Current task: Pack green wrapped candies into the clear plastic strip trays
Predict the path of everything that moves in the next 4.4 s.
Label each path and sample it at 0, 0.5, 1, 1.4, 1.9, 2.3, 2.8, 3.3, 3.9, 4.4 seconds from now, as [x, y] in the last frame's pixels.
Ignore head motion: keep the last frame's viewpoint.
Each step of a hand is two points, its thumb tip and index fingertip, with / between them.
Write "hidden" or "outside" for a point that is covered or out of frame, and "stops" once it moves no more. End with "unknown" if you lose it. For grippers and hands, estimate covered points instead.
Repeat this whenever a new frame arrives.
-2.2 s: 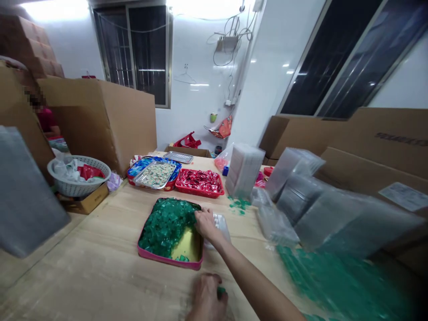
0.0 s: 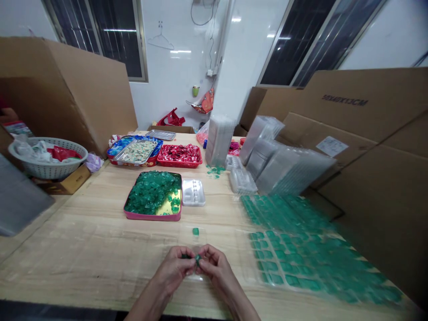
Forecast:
green wrapped candy: [197, 259] [196, 237] [196, 239] hidden hidden hidden [198, 239] stops
green wrapped candy: [185, 257] [187, 232] [188, 236] [188, 241] [193, 241] [196, 246] stops
green wrapped candy: hidden hidden hidden hidden hidden hidden hidden hidden [171, 198] [179, 236]
left hand: [199, 263]/[194, 259] [197, 234]/[194, 234] [196, 238]/[193, 239] [180, 217]/[192, 225] [191, 240]/[191, 245] [195, 247]/[192, 246] [199, 247]/[196, 240] [195, 246]/[200, 249] [183, 233]/[183, 240] [173, 227]/[179, 229]
right hand: [199, 263]/[200, 257] [200, 238]/[199, 237] [204, 237]/[198, 240] [198, 239]/[195, 241] [193, 246]/[196, 244] [197, 249]/[202, 247] [202, 249]/[206, 246] [206, 241]/[201, 243] [175, 201]/[171, 203] [182, 237]/[183, 233]

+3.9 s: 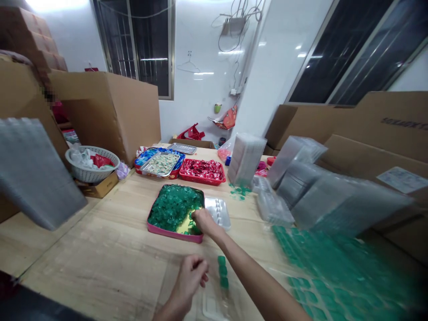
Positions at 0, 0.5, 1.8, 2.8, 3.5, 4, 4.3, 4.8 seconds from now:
green wrapped candy: [193, 216] [206, 265] [232, 296] [228, 297] stops
green wrapped candy: hidden hidden hidden hidden [192, 224] [217, 271] [229, 293] [234, 309]
left hand: [209, 261]/[208, 270] [197, 251]/[204, 256] [227, 293]/[224, 288] [220, 289]/[225, 289] [201, 261]/[199, 262] [220, 276]/[216, 275] [230, 289]/[226, 291] [229, 307]/[228, 304]
right hand: [197, 220]/[192, 221] [208, 266]/[210, 261] [234, 296]/[236, 293] [237, 287]/[233, 287] [197, 225]/[191, 225] [226, 277]/[223, 276] [234, 296]/[237, 297] [241, 319]/[238, 305]

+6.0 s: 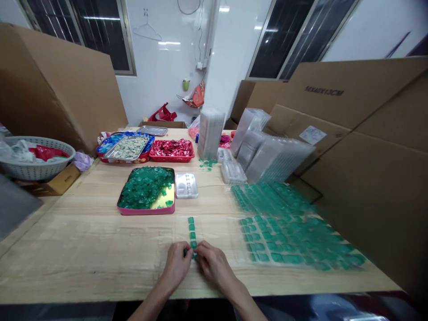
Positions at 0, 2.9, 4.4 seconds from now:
clear plastic strip tray: [190, 243] [289, 206] hidden
left hand: [191, 249]/[194, 254] [197, 236]/[193, 241] [178, 243]/[172, 244]
right hand: [201, 256]/[195, 259] [276, 198]/[290, 187] [178, 241]/[179, 242]

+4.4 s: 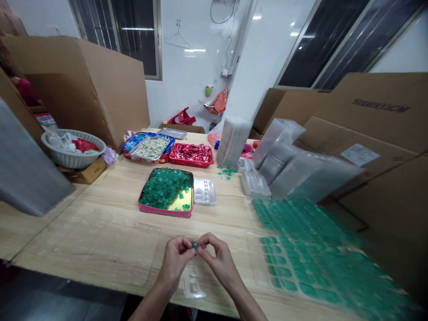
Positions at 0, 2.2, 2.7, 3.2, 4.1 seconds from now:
green wrapped candy: [195, 245] hidden [190, 230] [193, 230] [191, 236]
left hand: [198, 250]/[192, 250] [182, 211]/[182, 207] [191, 229]/[190, 229] [192, 230]/[188, 227] [187, 239]/[194, 240]
right hand: [198, 247]/[199, 249] [184, 203]/[182, 201] [189, 237]/[191, 229] [196, 229]/[198, 227] [198, 238]/[191, 236]

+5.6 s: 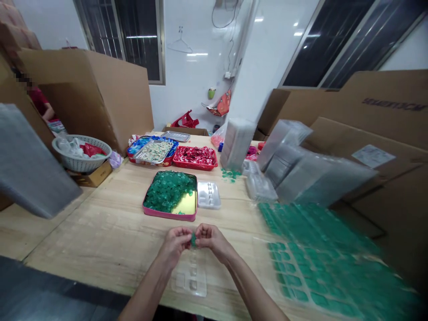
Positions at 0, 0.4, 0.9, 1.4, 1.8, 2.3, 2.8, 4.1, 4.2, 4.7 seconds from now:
green wrapped candy: [193, 239] [195, 248] [196, 246] [193, 239] stops
green wrapped candy: hidden hidden hidden hidden hidden [194, 236] [195, 251] [196, 250] [195, 250] [197, 247]
left hand: [194, 238]/[192, 235] [194, 244]/[192, 239] [192, 249]/[195, 248] [192, 246]/[198, 252] [190, 239]/[196, 244] [185, 239]/[187, 237] [182, 246]/[187, 246] [193, 252]/[194, 252] [192, 252]/[193, 252] [194, 251]/[198, 251]
right hand: [195, 243]/[197, 236] [196, 248]/[200, 245] [203, 250]/[198, 250] [191, 212]/[185, 213] [184, 209]/[179, 208] [200, 239]/[196, 236] [204, 256]/[195, 257] [197, 250]/[201, 246] [197, 249]/[200, 247] [203, 248]/[200, 249]

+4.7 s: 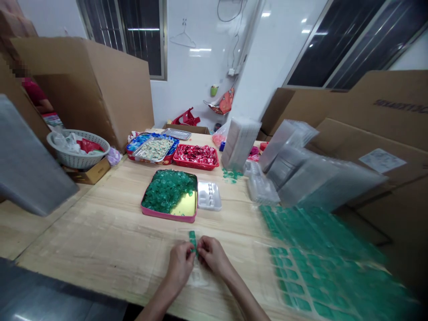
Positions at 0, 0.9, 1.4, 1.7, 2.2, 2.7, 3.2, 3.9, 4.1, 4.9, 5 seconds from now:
green wrapped candy: hidden hidden [192, 232] [197, 246] [197, 259] [194, 263] [194, 261] hidden hidden [194, 264] [194, 264]
green wrapped candy: hidden hidden hidden hidden hidden [181, 257] [184, 258] [189, 259] [193, 265] [195, 277] [195, 277]
left hand: [193, 256]/[197, 257] [191, 256]/[196, 255] [190, 237]/[190, 235] [195, 251]/[192, 245] [197, 260]/[193, 260] [194, 263]/[192, 255] [192, 257]/[192, 259] [184, 238]/[194, 239] [196, 262]/[195, 260] [190, 276]/[196, 278] [190, 275]/[196, 280]
right hand: [202, 253]/[199, 254] [192, 202]/[187, 201] [195, 237]/[191, 228] [199, 254]/[193, 243] [197, 263]/[198, 253] [193, 259]/[199, 262] [199, 260]/[198, 264] [193, 265]/[191, 261] [196, 267]/[193, 266] [202, 276]/[197, 278] [202, 274]/[196, 278]

